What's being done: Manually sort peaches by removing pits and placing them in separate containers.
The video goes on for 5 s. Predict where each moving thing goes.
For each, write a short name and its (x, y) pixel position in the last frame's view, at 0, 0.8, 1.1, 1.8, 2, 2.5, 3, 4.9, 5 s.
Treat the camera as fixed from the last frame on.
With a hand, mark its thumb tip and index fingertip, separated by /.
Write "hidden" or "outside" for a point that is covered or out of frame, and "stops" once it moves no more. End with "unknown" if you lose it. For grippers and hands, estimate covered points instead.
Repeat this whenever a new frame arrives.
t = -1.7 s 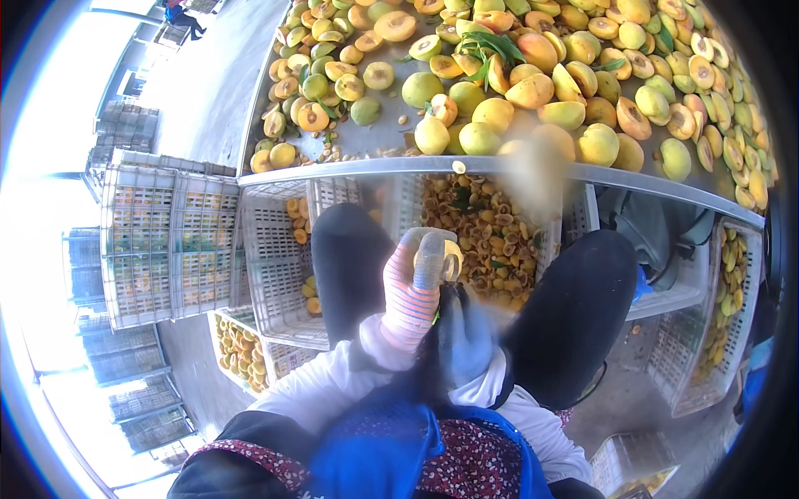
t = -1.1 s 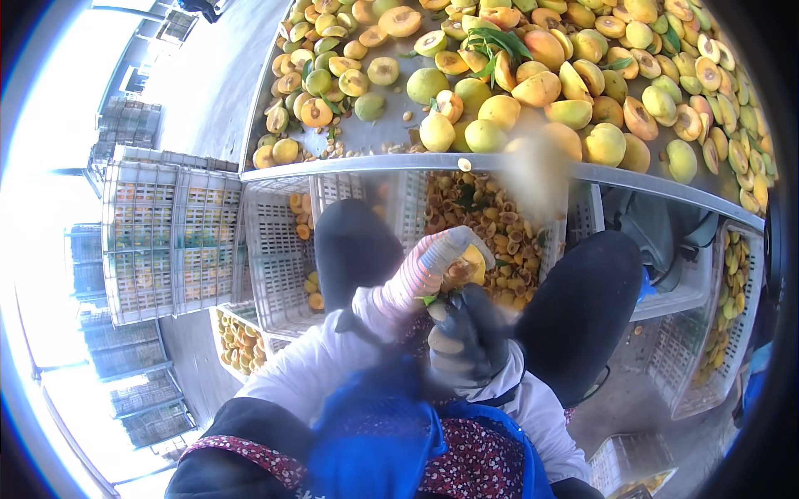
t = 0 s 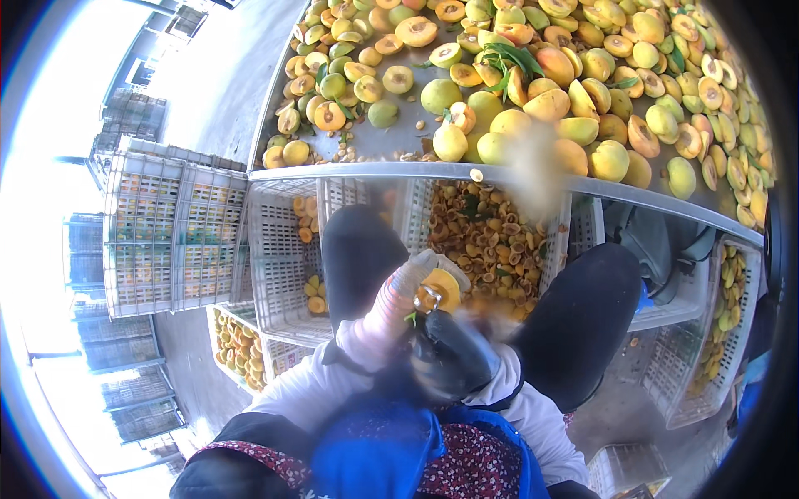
metal pitting tool: (424, 306) (471, 255) (504, 236) (463, 271) (462, 282) (465, 305) (441, 270) (475, 265) (474, 267)
yellow peach half: (449, 142) (456, 136) (461, 198) (466, 257) (470, 266) (458, 275) hidden hidden hidden
left hand: (424, 250)/(457, 276) (459, 149)/(436, 138) (459, 183)/(471, 188) (447, 240)/(461, 237) (457, 244)/(470, 247) (447, 242)/(470, 264) (329, 121)/(312, 107) (460, 230)/(475, 229) (462, 232)/(476, 230)
right hand: (438, 318)/(428, 355) (474, 270)/(455, 295) (478, 272)/(473, 272) (453, 309)/(464, 285) (452, 318)/(462, 295) (485, 299)/(469, 337) (457, 281)/(440, 310) (463, 300)/(471, 279) (461, 302)/(470, 281)

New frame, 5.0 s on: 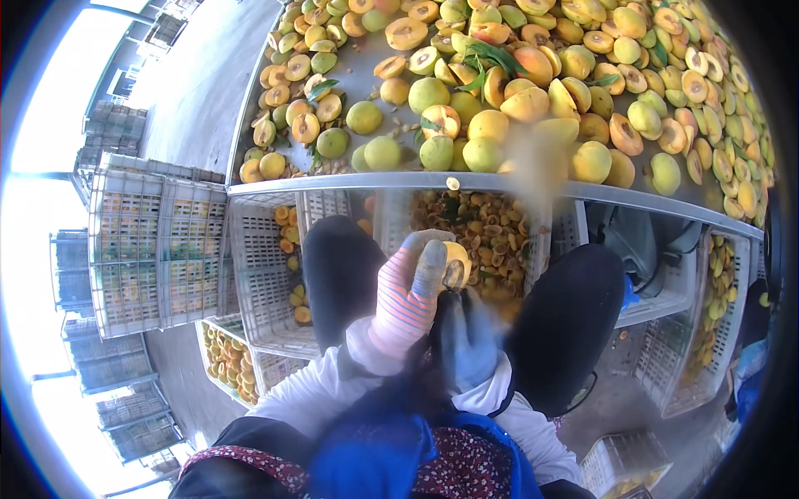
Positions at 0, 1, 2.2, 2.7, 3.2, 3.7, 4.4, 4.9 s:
metal pitting tool: (453, 277) (464, 305) (452, 261) (487, 261) (446, 291) (447, 300) (442, 309) (447, 322)
yellow peach half: (453, 264) (429, 276) hidden hidden hidden hidden hidden hidden
yellow-green peach half: (382, 153) (382, 153) (433, 244) (453, 286) (447, 279) (452, 288) (459, 286) (458, 297)
left hand: (438, 245)/(453, 240) (413, 247)/(432, 256) (424, 260)/(439, 225) (446, 309)/(458, 243) (424, 258)/(442, 254) (435, 266)/(451, 271) (457, 264)/(470, 279) (470, 280)/(476, 282)
right hand: (442, 312)/(450, 291) (482, 301)/(465, 343) (437, 306)/(444, 283) (458, 294)/(457, 296) (443, 324)/(454, 305) (440, 331)/(451, 310) (459, 307)/(437, 339) (461, 312)/(445, 343)

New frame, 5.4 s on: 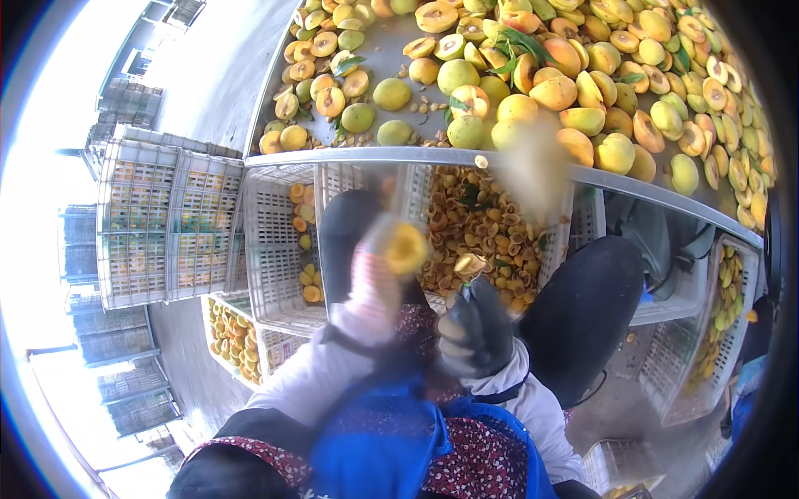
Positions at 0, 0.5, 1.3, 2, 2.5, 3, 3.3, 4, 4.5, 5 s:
metal pitting tool: (467, 282) (464, 255) (466, 256) (485, 281) (454, 252) (472, 246) (484, 250) (471, 281) (468, 289) (469, 288)
green peach half: (395, 133) (388, 131) (477, 233) (456, 269) hidden hidden hidden hidden hidden hidden
yellow-green peach half: (391, 95) (391, 95) (391, 95) (391, 95) (386, 95) (455, 211) (478, 232) (470, 259) (467, 261) (476, 270)
left hand: (380, 218)/(400, 227) (399, 139)/(376, 134) (463, 218)/(478, 220) (433, 230)/(458, 246) (383, 109)/(363, 93) (451, 174)/(466, 199) (462, 215)/(480, 207) (487, 247)/(486, 249) (490, 251)/(486, 253) (490, 254)/(497, 260)
right hand: (479, 285)/(462, 314) (474, 270)/(455, 298) (454, 299)/(464, 275) (486, 285)/(467, 317) (464, 268)/(443, 297) (459, 289)/(467, 261) (468, 283)/(472, 264) (456, 309)/(462, 289) (454, 318)/(462, 291) (475, 308)/(448, 326)

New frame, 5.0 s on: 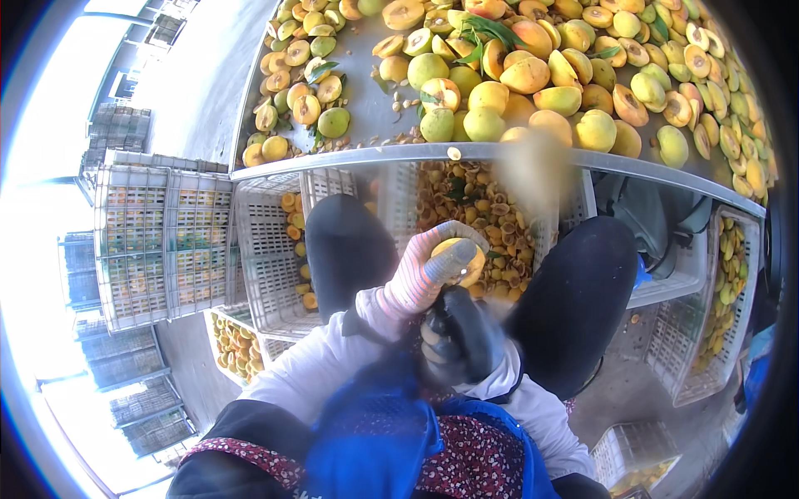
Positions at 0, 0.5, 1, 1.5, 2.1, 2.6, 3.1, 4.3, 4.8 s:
metal pitting tool: (454, 281) (452, 287) (455, 249) (461, 226) (451, 269) (448, 287) (445, 283) (448, 238) (441, 265)
yellow-green peach half: (458, 262) (336, 241) hidden hidden hidden hidden hidden hidden hidden
green peach half: (333, 121) (333, 121) (333, 128) (411, 208) (454, 245) (450, 252) (417, 253) hidden hidden
orange peach half: (306, 110) (306, 110) (306, 110) (306, 110) (306, 110) (306, 110) (306, 110) (436, 226) (440, 256)
left hand: (472, 244)/(482, 250) (338, 213)/(351, 211) (356, 121)/(333, 107) (390, 197)/(423, 185) (451, 236)/(458, 230) (470, 245)/(471, 237) (402, 220)/(433, 238) (433, 194)/(450, 206) (440, 227)/(451, 237)
right hand: (462, 300)/(436, 320) (465, 285)/(451, 317) (459, 264)/(444, 292) (449, 261)/(440, 265) (432, 315)/(440, 287) (463, 280)/(441, 314) (464, 282)/(444, 316) (447, 270)/(456, 257) (437, 299)/(443, 279)

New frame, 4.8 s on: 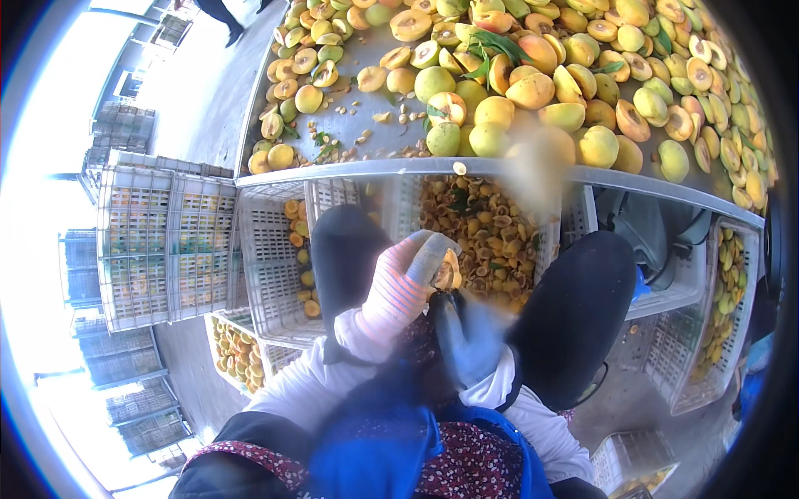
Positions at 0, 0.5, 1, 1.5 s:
metal pitting tool: (444, 278) (442, 294) (433, 307) (424, 305)
orange peach half: (444, 269) (454, 271) (442, 281) (420, 289)
left hand: (445, 241)/(455, 251) (454, 251)/(468, 261) (442, 253)/(458, 262) (417, 253)/(436, 262)
right hand: (440, 311)/(447, 292) (450, 306)/(434, 332) (455, 302)/(441, 332) (451, 308)/(436, 345)

